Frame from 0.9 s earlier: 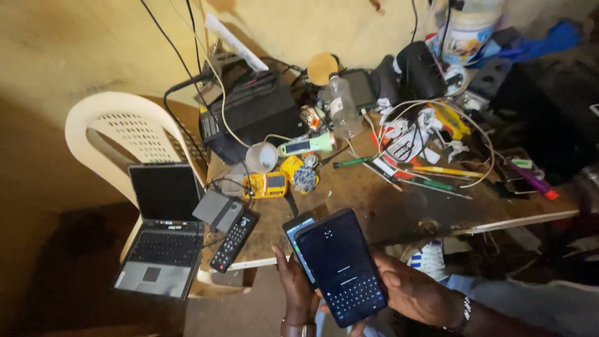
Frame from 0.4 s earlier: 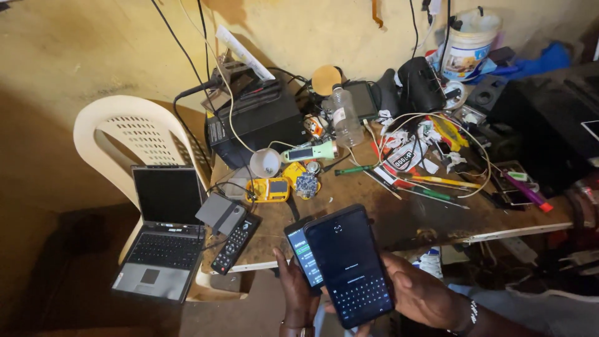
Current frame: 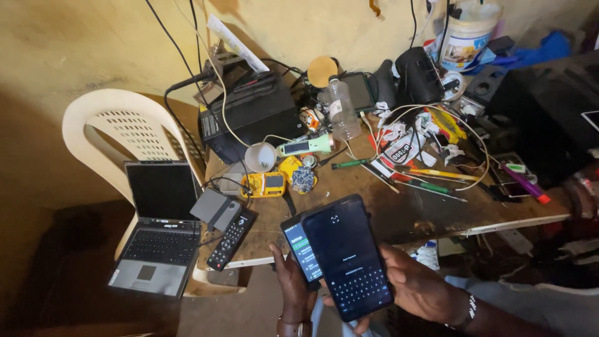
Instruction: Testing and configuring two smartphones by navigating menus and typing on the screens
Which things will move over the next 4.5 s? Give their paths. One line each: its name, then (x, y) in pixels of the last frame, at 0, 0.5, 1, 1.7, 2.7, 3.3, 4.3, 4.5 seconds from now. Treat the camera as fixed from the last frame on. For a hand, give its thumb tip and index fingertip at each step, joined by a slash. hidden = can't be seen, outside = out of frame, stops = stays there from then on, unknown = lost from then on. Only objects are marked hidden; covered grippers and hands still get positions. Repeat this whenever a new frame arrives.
large black smartphone: (347, 258) (346, 282) (349, 259) (347, 255) (342, 259) (340, 261) (347, 259) (348, 258)
right hand: (394, 274)/(341, 248) (378, 307)/(336, 263) (356, 297)/(349, 233) (360, 294)/(347, 235) (373, 286)/(341, 238) (373, 289)/(343, 237) (351, 311)/(353, 228) (354, 303)/(353, 224)

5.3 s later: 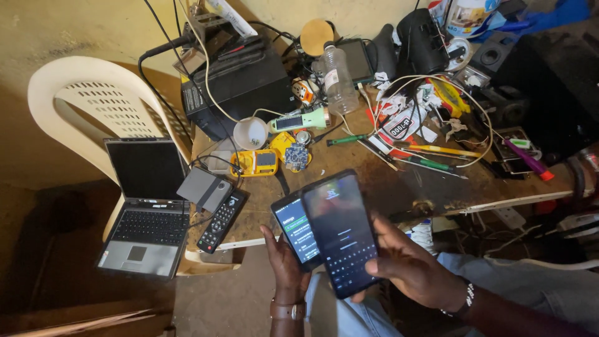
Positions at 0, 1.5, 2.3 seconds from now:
large black smartphone: (342, 235) (352, 203) (345, 188)
left hand: (264, 227)/(303, 212) (258, 230)/(305, 209) (269, 229)/(317, 205)
right hand: (367, 265)/(344, 210) (374, 215)/(356, 197) (359, 210)/(351, 193)

